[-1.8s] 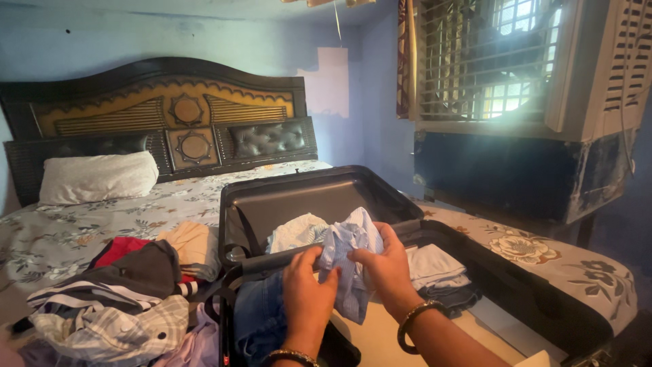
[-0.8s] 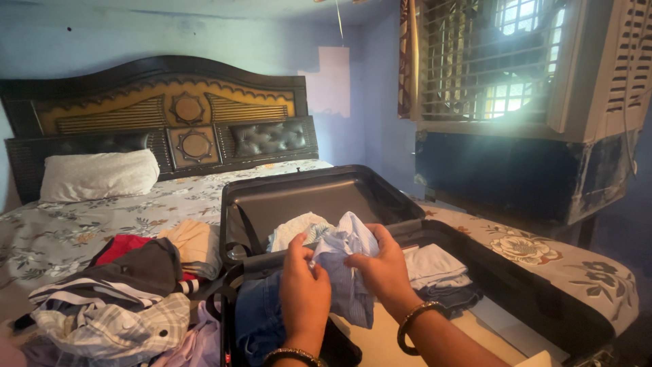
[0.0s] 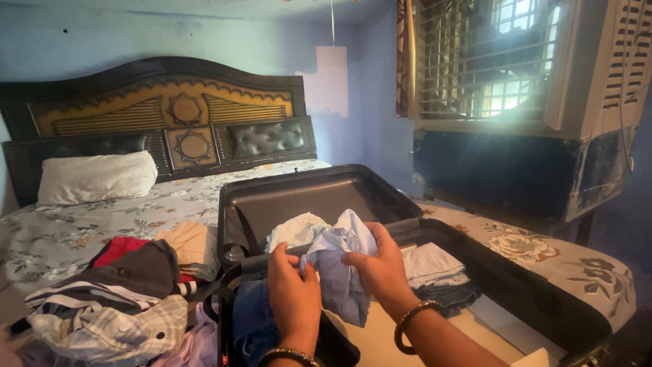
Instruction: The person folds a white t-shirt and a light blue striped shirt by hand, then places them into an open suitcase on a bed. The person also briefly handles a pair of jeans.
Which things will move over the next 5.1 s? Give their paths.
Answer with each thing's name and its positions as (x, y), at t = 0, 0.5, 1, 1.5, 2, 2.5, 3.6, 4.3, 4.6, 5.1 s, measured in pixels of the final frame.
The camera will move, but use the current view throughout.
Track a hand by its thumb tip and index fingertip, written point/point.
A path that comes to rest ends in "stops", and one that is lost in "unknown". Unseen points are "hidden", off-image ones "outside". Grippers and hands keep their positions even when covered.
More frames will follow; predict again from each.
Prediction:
left hand: (310, 264)/(285, 244) (314, 265)/(294, 255) (328, 269)/(318, 256) (313, 272)/(308, 260) (305, 267)/(286, 248) (309, 277)/(299, 255) (303, 255)/(305, 248) (313, 257)/(308, 258) (315, 254)/(304, 251) (306, 257)/(286, 237)

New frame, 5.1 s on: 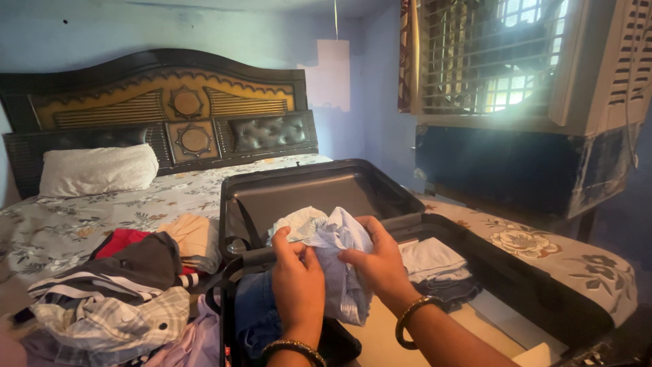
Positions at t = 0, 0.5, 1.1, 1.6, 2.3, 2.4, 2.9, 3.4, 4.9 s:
light blue striped shirt: (340, 260) (345, 254) (347, 244) (343, 254) (347, 256) (347, 256) (344, 257) (344, 259) (354, 263)
left hand: (309, 249)/(289, 229) (330, 254)/(324, 236) (351, 253)/(331, 222) (316, 248)/(303, 235) (329, 253)/(317, 237) (327, 253)/(315, 239) (312, 253)/(309, 238) (318, 247)/(307, 238) (337, 250)/(341, 257)
right hand: (342, 256)/(347, 231) (349, 247)/(356, 223) (350, 242)/(357, 222) (349, 244)/(357, 223) (351, 247)/(358, 225) (350, 246)/(357, 224) (350, 247)/(356, 226) (347, 250)/(353, 227) (362, 234)/(369, 214)

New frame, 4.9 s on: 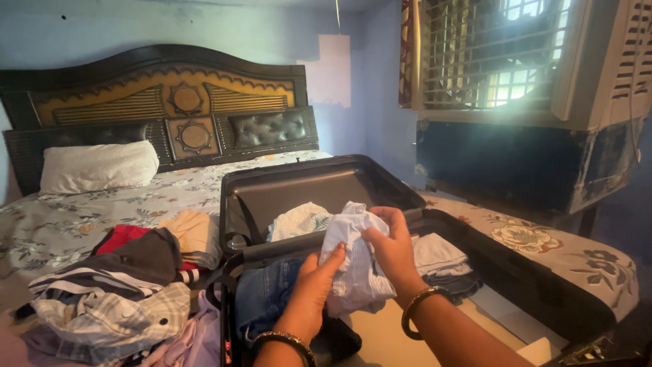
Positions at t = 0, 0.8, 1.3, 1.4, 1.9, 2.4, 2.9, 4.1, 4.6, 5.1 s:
light blue striped shirt: (356, 258) (344, 266) (345, 281) (346, 278) (352, 243) (351, 250) (348, 245) (414, 234) (412, 242) (421, 250)
left hand: (338, 246)/(342, 252) (343, 250)/(322, 240) (344, 260)/(329, 244) (346, 261)/(327, 241) (340, 260)/(306, 233) (329, 255)/(302, 228) (334, 259)/(301, 220) (346, 272)/(318, 233) (354, 276)/(324, 236) (357, 279)/(327, 240)
right hand: (364, 229)/(370, 209) (330, 246)/(347, 211) (341, 259)/(353, 236) (347, 258)/(361, 240) (369, 220)/(386, 218) (371, 223)/(377, 222) (365, 233)/(363, 235) (438, 230)/(451, 226) (428, 235)/(467, 221) (390, 269)/(404, 244)

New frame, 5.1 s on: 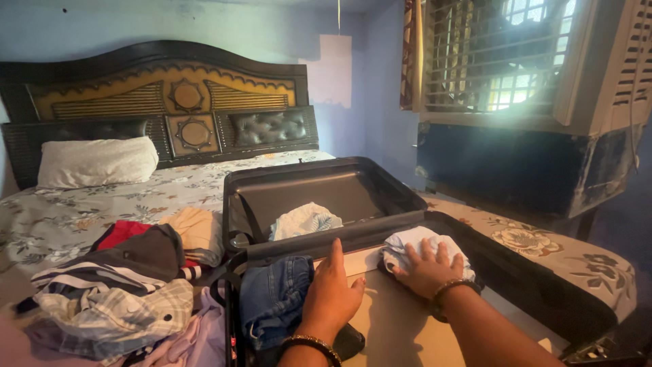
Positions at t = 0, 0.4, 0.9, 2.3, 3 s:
light blue striped shirt: (426, 252) (429, 251) (429, 252) (439, 252) (439, 252)
left hand: (362, 279)/(333, 240) (364, 283)/(334, 244) (362, 283)/(335, 246) (282, 249)/(259, 225) (181, 320)/(164, 288)
right hand: (394, 270)/(407, 246) (387, 254)/(401, 226) (391, 265)/(411, 239) (309, 298)/(288, 271) (311, 302)/(282, 270)

